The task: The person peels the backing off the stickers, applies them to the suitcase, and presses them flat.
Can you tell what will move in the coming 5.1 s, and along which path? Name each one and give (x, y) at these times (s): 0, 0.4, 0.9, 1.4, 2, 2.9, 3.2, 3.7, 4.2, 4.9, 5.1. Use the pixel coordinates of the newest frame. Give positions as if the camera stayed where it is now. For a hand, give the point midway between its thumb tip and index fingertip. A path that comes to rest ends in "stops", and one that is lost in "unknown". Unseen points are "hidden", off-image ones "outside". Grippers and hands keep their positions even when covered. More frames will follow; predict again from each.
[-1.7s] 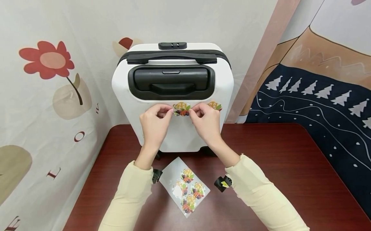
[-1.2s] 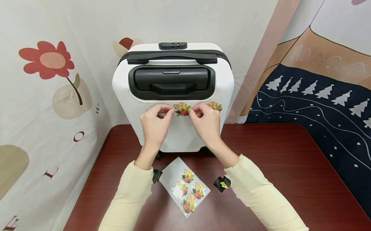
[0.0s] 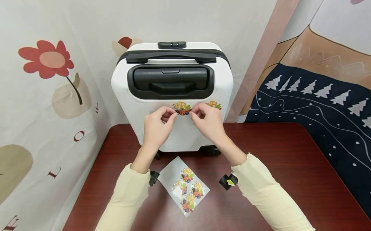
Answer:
left hand: (171, 113) (174, 116) (170, 116) (170, 116) (170, 117) (170, 118) (170, 122) (169, 136) (166, 158) (155, 175) (153, 174)
right hand: (187, 114) (176, 114) (183, 118) (178, 122) (179, 115) (180, 123) (182, 124) (187, 135) (188, 157) (192, 173) (193, 175)

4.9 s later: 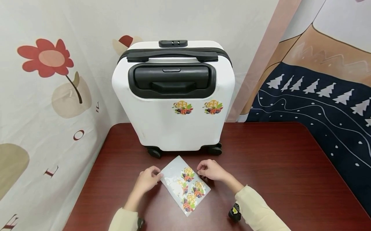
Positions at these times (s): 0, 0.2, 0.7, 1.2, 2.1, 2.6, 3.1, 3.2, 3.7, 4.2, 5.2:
colorful fruit sticker: (188, 174) (188, 174) (188, 174) (191, 177) (192, 172) (194, 169) (195, 168) (195, 168) (193, 170) (191, 172) (188, 170)
white sticker backing sheet: (184, 185) (184, 185) (184, 185) (187, 187) (188, 182) (190, 177) (191, 176) (191, 176) (189, 179) stops
left hand: (156, 174) (154, 173) (158, 172) (162, 176) (162, 173) (162, 171) (162, 165) (165, 165) (190, 173) (190, 174) (185, 176)

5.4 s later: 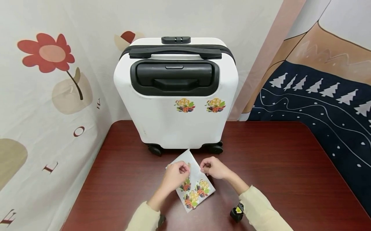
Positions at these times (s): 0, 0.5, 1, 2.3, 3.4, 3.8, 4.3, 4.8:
colorful fruit sticker: (188, 169) (187, 168) (188, 165) (191, 157) (191, 161) (192, 155) (192, 153) (193, 151)
left hand: (183, 172) (176, 168) (177, 166) (183, 157) (182, 158) (180, 160) (181, 159) (179, 154)
right hand: (196, 172) (196, 169) (196, 165) (188, 167) (192, 163) (195, 157) stops

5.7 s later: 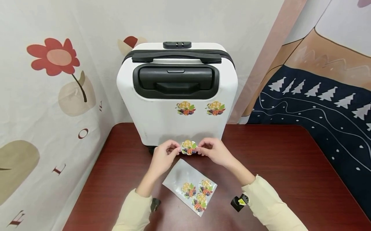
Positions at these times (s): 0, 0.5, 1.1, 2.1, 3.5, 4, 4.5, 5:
colorful fruit sticker: (189, 148) (180, 135) (170, 122) (162, 110) stops
left hand: (175, 148) (166, 135) (156, 123) (146, 110) stops
right hand: (192, 151) (184, 139) (174, 127) (167, 117) (163, 117) (164, 117) (161, 117) (154, 114)

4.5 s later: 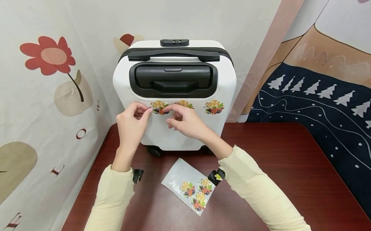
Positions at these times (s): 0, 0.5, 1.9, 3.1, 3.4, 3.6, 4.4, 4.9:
left hand: (143, 109) (143, 109) (141, 110) (143, 110) (143, 111) (143, 110) (146, 121) (151, 134)
right hand: (159, 116) (151, 114) (146, 120) (158, 114) (153, 112) (160, 115) (178, 130) (185, 143)

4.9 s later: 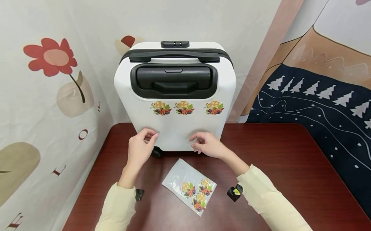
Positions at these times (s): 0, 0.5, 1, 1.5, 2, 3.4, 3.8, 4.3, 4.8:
white sticker backing sheet: (189, 187) (189, 187) (189, 187) (189, 187) (190, 186) (189, 174) (187, 174) stops
left hand: (152, 135) (158, 153) (162, 169) (162, 177) (164, 178) (170, 184) (167, 183) (165, 181) (166, 180)
right hand: (185, 144) (194, 159) (198, 167) (198, 173) (198, 175) (199, 170) (198, 170) (197, 175) (197, 174)

